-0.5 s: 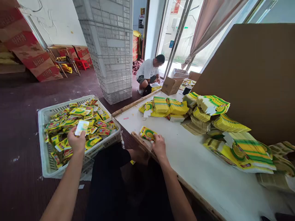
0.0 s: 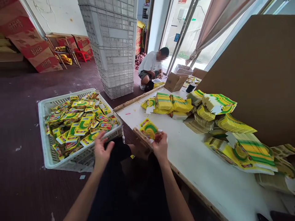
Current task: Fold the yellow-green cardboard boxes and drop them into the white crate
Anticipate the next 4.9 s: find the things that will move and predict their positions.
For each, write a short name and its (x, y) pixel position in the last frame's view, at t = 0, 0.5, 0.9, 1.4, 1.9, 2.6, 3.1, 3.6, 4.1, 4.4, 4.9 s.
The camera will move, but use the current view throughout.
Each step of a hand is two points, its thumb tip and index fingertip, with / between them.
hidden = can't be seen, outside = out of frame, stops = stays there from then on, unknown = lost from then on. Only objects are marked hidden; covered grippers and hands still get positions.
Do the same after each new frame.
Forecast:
yellow-green cardboard box: (150, 129) (126, 153) (136, 152) (140, 163) (138, 162) (135, 156) (134, 161) (134, 161) (138, 159) (128, 152) hidden
left hand: (112, 141)/(105, 133) (123, 149)/(127, 142) (128, 153)/(129, 141) (140, 171)/(141, 152) (134, 170)/(136, 153) (135, 155)/(128, 150) (136, 159)/(128, 153) (135, 159)/(128, 153) (136, 164)/(132, 149) (127, 158)/(125, 144) (121, 150)/(119, 142)
right hand: (150, 141)/(154, 133) (125, 169)/(131, 155) (145, 153)/(143, 157) (139, 157)/(138, 145) (138, 165)/(132, 157) (141, 161)/(138, 154) (142, 165)/(136, 163) (142, 169)/(136, 164) (140, 165)/(141, 151) (142, 162)/(143, 147) (156, 137)/(155, 130)

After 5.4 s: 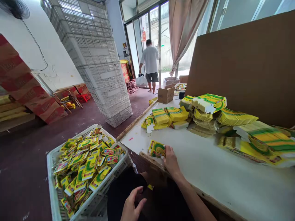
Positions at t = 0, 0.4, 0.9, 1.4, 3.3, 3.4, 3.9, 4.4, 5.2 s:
yellow-green cardboard box: (158, 149) (133, 186) (141, 182) (146, 189) (147, 193) (146, 195) (147, 190) (144, 189) (144, 191)
left hand: (145, 199)/(144, 190) (129, 189)/(139, 171) (132, 181)/(136, 176) (147, 200)/(136, 172) unknown
right hand: (166, 156)/(162, 148) (140, 199)/(144, 181) (142, 195)/(147, 188) (149, 188)/(147, 193) (144, 200)/(140, 180) (144, 200)/(140, 181) (149, 192)/(145, 175) (151, 195)/(148, 173) (152, 197)/(148, 196)

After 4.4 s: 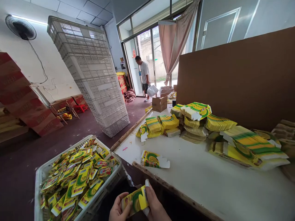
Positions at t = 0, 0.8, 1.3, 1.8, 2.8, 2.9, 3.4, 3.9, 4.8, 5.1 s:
yellow-green cardboard box: (135, 201) (136, 203) (132, 197) (87, 185) hidden hidden hidden hidden hidden hidden
yellow-green cardboard box: (153, 160) (153, 160) (153, 160) (150, 158) (151, 156) (148, 154) (114, 194) (126, 188) (128, 191) (135, 197)
left hand: (130, 199)/(128, 194) (131, 201)/(128, 195) (127, 195)/(123, 191) (90, 182)/(84, 180) (110, 193)/(108, 188) (121, 194)/(120, 186) (112, 185)/(121, 184) (121, 183)/(126, 184) (122, 190)/(123, 189) (130, 206)/(125, 180)
right hand: (143, 208)/(141, 184) (143, 210)/(139, 208) (147, 207)/(141, 185) (160, 167)/(153, 156) (160, 164)/(156, 153) (153, 165)/(153, 154) (125, 216)/(123, 195) (128, 198)/(126, 190) (138, 196)/(131, 198) (136, 199)/(134, 201)

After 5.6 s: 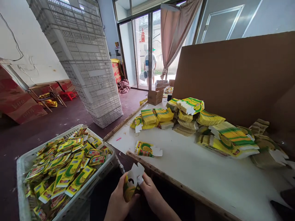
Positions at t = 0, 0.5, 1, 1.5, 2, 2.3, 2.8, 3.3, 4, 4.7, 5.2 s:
yellow-green cardboard box: (132, 184) (132, 188) (129, 188) (131, 185) (77, 160) hidden hidden hidden hidden hidden hidden
yellow-green cardboard box: (147, 149) (147, 149) (147, 149) (147, 149) (145, 148) (144, 148) (139, 149) (114, 183) (131, 180) (133, 187) (129, 183)
left hand: (134, 193)/(130, 174) (133, 195)/(132, 179) (130, 194)/(129, 181) (130, 194)/(131, 179) (90, 162)/(70, 159) (108, 178)/(103, 171) (126, 185)/(126, 173) (105, 180)/(115, 174) (134, 194)/(129, 172) (135, 202)/(133, 180) (129, 190)/(121, 180)
right hand: (135, 177)/(130, 169) (127, 189)/(125, 174) (134, 189)/(126, 181) (139, 190)/(130, 187) (150, 156)/(145, 148) (153, 155)/(146, 148) (147, 160)/(145, 150) (115, 208)/(121, 187) (134, 187)/(128, 183) (130, 196)/(125, 178) (138, 188)/(130, 176)

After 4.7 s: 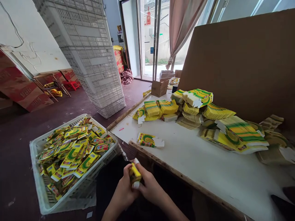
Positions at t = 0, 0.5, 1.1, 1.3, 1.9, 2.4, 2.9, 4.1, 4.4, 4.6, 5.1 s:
yellow-green cardboard box: (135, 174) (131, 171) (127, 173) (127, 170) (126, 173) (127, 172) (71, 161) hidden hidden hidden hidden
yellow-green cardboard box: (149, 141) (149, 141) (149, 141) (149, 141) (149, 141) (149, 141) (147, 139) (150, 131) (116, 169) (109, 177) (122, 173)
left hand: (137, 187)/(135, 167) (131, 176)/(124, 167) (123, 169)/(118, 163) (124, 169)/(118, 163) (123, 169)/(118, 162) (126, 171)/(122, 165) (74, 167)/(64, 165) (82, 161)/(78, 155) (113, 175)/(119, 157) (103, 173)/(115, 168) (110, 176)/(124, 165)
right hand: (132, 182)/(128, 165) (140, 175)/(132, 164) (138, 176)/(132, 173) (139, 176)/(132, 172) (138, 176)/(132, 175) (135, 176)/(135, 163) (151, 145)/(150, 140) (153, 141)/(156, 134) (129, 171)/(131, 161) (121, 194)/(123, 176) (126, 189)/(128, 175)

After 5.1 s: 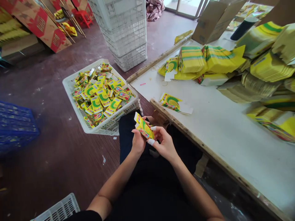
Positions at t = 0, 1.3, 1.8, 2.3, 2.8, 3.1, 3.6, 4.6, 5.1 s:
yellow-green cardboard box: (144, 128) (159, 139) (153, 134) (154, 134) (113, 103) hidden hidden hidden hidden
yellow-green cardboard box: (174, 103) (174, 103) (174, 103) (174, 103) (174, 103) (172, 102) (169, 104) (154, 130) (157, 137)
left hand: (134, 128)/(147, 121) (157, 147)/(160, 133) (152, 141)/(151, 129) (154, 142)/(153, 129) (123, 111)/(107, 100) (132, 116)/(126, 108) (154, 136)/(150, 119) (149, 142)/(146, 118) (159, 146)/(156, 127)
right hand: (146, 140)/(149, 130) (161, 136)/(152, 125) (157, 139)/(154, 125) (160, 140)/(154, 136) (171, 116)/(170, 107) (179, 111)/(176, 104) (170, 116)/(177, 108) (162, 131)/(157, 135) (154, 132)/(149, 124)

